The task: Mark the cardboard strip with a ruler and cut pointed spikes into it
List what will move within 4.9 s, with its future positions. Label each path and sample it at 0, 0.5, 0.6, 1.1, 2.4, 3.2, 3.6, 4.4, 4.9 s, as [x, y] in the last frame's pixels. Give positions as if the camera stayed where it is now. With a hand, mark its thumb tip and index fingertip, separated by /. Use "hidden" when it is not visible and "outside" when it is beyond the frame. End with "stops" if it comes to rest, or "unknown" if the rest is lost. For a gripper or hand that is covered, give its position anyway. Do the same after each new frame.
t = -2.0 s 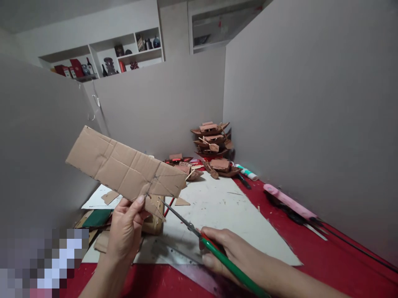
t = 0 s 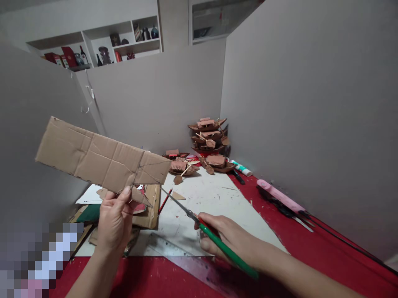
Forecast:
brown cardboard strip: [104, 161] [117, 169] [117, 172] [108, 172] [113, 172] stops
scissors with green and orange handles: [200, 223] [201, 226] [199, 227] [199, 231] [198, 234] stops
left hand: [132, 186]/[126, 188] [148, 193]/[145, 193] [153, 196]/[149, 193] [155, 197]/[150, 196] [157, 201]/[155, 199] stops
right hand: [195, 240]/[206, 238] [194, 241]/[205, 244] [193, 246]/[205, 246] [199, 251]/[199, 251] [194, 257]/[197, 253] [193, 256]/[203, 258] [192, 252]/[204, 258] [189, 254]/[201, 256] [190, 254]/[205, 259]

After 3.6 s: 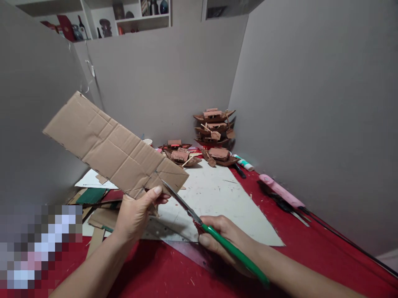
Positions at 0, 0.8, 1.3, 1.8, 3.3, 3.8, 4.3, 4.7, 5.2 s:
brown cardboard strip: [117, 153] [117, 153] [118, 152] [121, 156] [124, 152] [116, 147] [114, 135] [124, 138] [118, 135]
scissors with green and orange handles: [201, 223] [199, 221] [200, 222] [198, 221] [202, 224] [200, 221] [209, 211] stops
left hand: [162, 187]/[162, 188] [161, 185]/[160, 185] [161, 186]/[161, 187] [157, 183]/[153, 179] [162, 185]/[163, 190] [151, 178]/[155, 185] [144, 176]/[144, 178] [145, 180]/[149, 178] [162, 192]/[162, 196]
right hand: [197, 238]/[206, 244] [193, 239]/[202, 241] [193, 239]/[206, 244] [192, 235]/[203, 241] [195, 243]/[203, 244] [198, 243]/[207, 240] [213, 227]/[207, 228] [213, 221]/[213, 230] [211, 225]/[207, 225]

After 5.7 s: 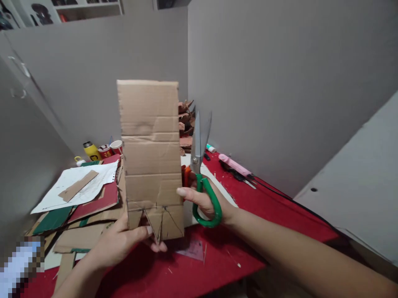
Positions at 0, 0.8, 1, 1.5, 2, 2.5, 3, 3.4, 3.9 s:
brown cardboard strip: [151, 159] [166, 154] [142, 151] [43, 142] [58, 147] [71, 138] [78, 149] stops
scissors with green and orange handles: [198, 175] [206, 172] [198, 175] [169, 209] [170, 218] [174, 213] [169, 216] [171, 217] hidden
left hand: [157, 226]/[161, 235] [178, 223]/[175, 219] [165, 210]/[161, 210] [109, 196]/[99, 194] [121, 196]/[115, 194] [129, 185]/[124, 181] [129, 191]/[126, 186] stops
right hand: [177, 190]/[172, 180] [181, 186]/[176, 173] [179, 188]/[179, 184] [165, 228]/[175, 218] [164, 243]/[174, 233] [176, 230]/[178, 232] [173, 235]/[179, 233] [174, 236]/[179, 233] unknown

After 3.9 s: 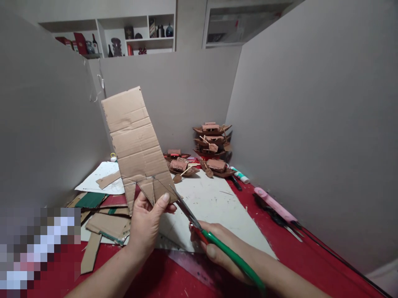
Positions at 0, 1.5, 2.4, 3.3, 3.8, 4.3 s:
brown cardboard strip: [137, 148] [138, 148] [135, 145] [144, 145] [151, 152] [151, 149]

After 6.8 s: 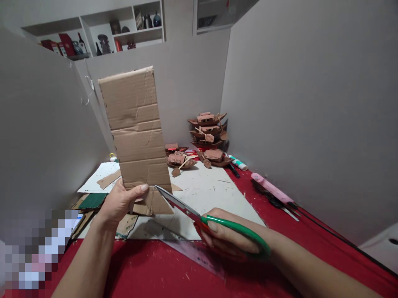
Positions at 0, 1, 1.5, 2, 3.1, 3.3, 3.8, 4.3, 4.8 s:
brown cardboard strip: [137, 142] [153, 137] [112, 149] [103, 149] [94, 159] [110, 156] [118, 161] [124, 163] [127, 165]
scissors with green and orange handles: [203, 219] [199, 224] [197, 212] [193, 218] [195, 210] stops
left hand: [148, 186]/[149, 178] [145, 196]/[145, 184] [138, 171]/[132, 169] [147, 175]/[138, 171] [148, 181]/[140, 177] [149, 178]/[141, 177] [145, 178]/[140, 173] [148, 179]/[144, 179] [154, 182]/[149, 179]
right hand: [207, 223]/[217, 251] [201, 235]/[219, 247] [193, 230]/[206, 230] [190, 239]/[204, 235] [188, 225]/[206, 229] [187, 226]/[205, 227] [191, 231]/[206, 234] [189, 232]/[205, 228] [188, 229]/[204, 229]

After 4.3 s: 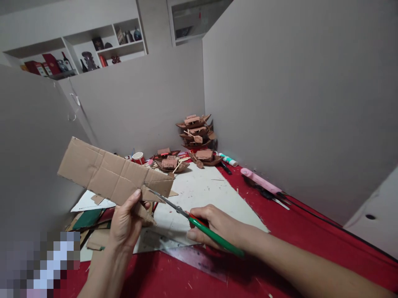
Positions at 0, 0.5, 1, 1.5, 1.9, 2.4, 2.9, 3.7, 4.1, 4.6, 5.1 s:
brown cardboard strip: [114, 177] [118, 179] [115, 178] [126, 181] [123, 181] [129, 182] [122, 181] [126, 180] [130, 180] [112, 174] [142, 180]
scissors with green and orange handles: [189, 217] [188, 217] [189, 219] [188, 219] [188, 220] [188, 219] [190, 222] [190, 220] [190, 217] [192, 208] [209, 210]
left hand: [140, 190]/[136, 191] [146, 193]/[141, 190] [146, 193]/[143, 189] [142, 196]/[142, 189] [142, 196]/[141, 188] [147, 197]/[147, 189] [147, 197]/[145, 190] [145, 198]/[144, 189] [142, 200]/[142, 194] [138, 195]/[135, 185] [168, 203]/[161, 196]
right hand: [185, 239]/[201, 233] [183, 237]/[200, 234] [183, 238]/[199, 235] [181, 238]/[199, 231] [183, 241]/[198, 233] [181, 237]/[196, 232] [182, 240]/[199, 235] [182, 240]/[201, 232] [182, 234]/[200, 226] [202, 214]/[204, 211] [189, 214]/[181, 212]

